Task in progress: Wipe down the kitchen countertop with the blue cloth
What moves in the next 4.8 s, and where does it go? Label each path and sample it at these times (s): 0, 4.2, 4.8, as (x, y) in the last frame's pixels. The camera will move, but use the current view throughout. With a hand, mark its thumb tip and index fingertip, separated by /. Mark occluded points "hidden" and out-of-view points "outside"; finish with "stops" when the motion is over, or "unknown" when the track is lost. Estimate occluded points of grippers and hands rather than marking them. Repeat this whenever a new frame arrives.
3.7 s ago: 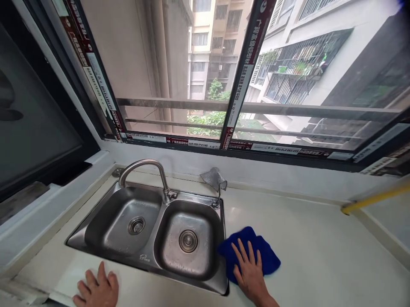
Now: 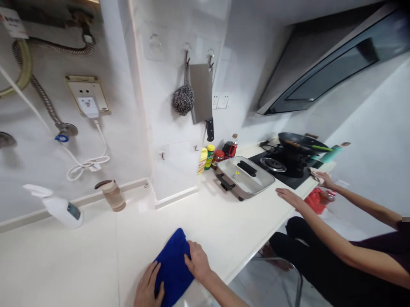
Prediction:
blue cloth: (172, 266) (228, 203) (212, 219)
left hand: (158, 281)/(160, 264) (137, 243)/(124, 239) (134, 247)/(123, 242)
right hand: (187, 257)/(186, 243) (221, 206)/(223, 196) (213, 223)/(211, 204)

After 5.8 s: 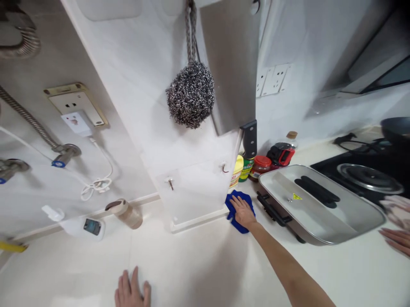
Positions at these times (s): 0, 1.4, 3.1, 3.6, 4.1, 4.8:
blue cloth: (240, 211) (199, 305) (151, 250) (155, 230) (153, 263) outside
right hand: (239, 214)/(231, 201) (257, 305)/(254, 288) unknown

